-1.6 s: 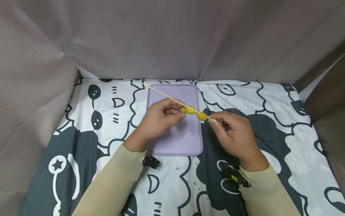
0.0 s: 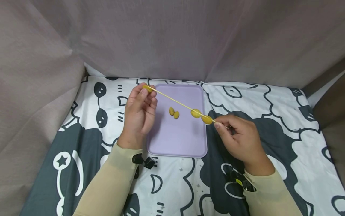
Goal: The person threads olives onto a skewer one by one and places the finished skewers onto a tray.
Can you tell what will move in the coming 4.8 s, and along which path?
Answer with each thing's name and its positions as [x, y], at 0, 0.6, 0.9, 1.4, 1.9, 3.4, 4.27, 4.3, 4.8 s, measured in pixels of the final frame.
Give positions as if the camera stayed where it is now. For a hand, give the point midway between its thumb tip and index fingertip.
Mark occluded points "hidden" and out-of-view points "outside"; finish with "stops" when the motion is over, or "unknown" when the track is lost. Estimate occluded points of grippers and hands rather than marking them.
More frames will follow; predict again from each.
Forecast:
yellow-green olive: [148, 89] [143, 87] [144, 88] [147, 89] [153, 91] [170, 99] [176, 103] [176, 103] [179, 106]
left hand: [152, 87] [148, 85] [149, 86] [153, 88] [158, 91] [176, 101] [182, 104] [182, 104] [185, 107]

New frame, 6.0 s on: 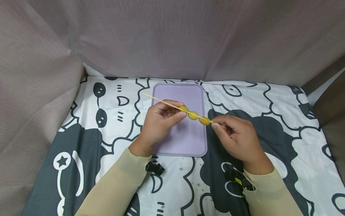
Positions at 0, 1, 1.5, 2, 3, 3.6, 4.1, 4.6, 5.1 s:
yellow-green olive: [176, 114] [176, 114] [176, 114] [176, 114] [178, 116] [180, 116] [183, 111] [177, 107] [170, 103]
left hand: [189, 110] [185, 105] [183, 108] [184, 113] [185, 115] [187, 116] [189, 112] [182, 108] [173, 102]

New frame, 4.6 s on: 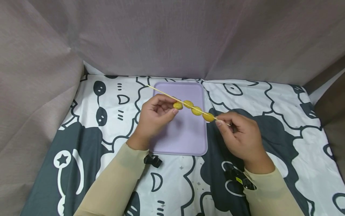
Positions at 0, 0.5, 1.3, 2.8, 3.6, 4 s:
yellow-green olive: [178, 106] [171, 101] [154, 91] [141, 84] stops
left hand: [182, 107] [174, 101] [159, 89] [145, 80] stops

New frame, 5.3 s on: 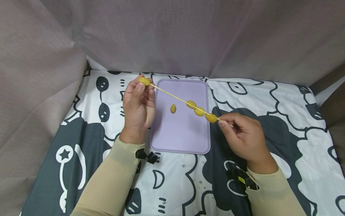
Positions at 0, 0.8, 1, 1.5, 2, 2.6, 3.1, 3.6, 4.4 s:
yellow-green olive: [144, 82] [145, 82] [146, 82] [147, 83] [149, 84] [154, 85] [155, 86] [161, 89] [171, 94]
left hand: [150, 80] [153, 81] [153, 81] [153, 83] [156, 84] [158, 84] [161, 85] [167, 89] [176, 96]

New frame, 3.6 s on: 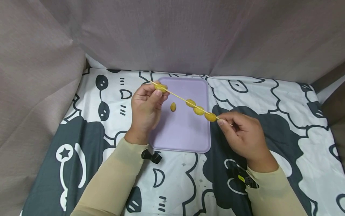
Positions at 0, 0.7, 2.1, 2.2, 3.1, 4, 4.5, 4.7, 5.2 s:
yellow-green olive: [161, 88] [171, 92] [181, 96] stops
yellow-green olive: [173, 107] [173, 107] [173, 107] [173, 107] [173, 107] [175, 105] [175, 97] [173, 98] [165, 95]
left hand: [167, 88] [176, 95] [185, 99] [186, 98] [178, 99] [181, 105] [180, 99] [178, 97] [168, 93]

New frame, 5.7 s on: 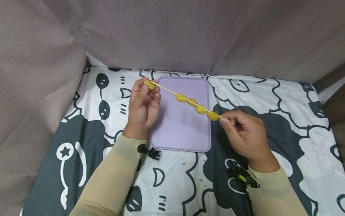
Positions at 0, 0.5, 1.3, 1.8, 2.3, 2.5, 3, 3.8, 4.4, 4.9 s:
yellow-green olive: [150, 85] [144, 82] [143, 83] [142, 82] [143, 82] [143, 83] [142, 82] [143, 83] [144, 83] [146, 84]
left hand: [153, 83] [148, 82] [146, 82] [145, 82] [146, 83] [146, 83] [145, 83] [146, 83] [148, 84] [151, 86]

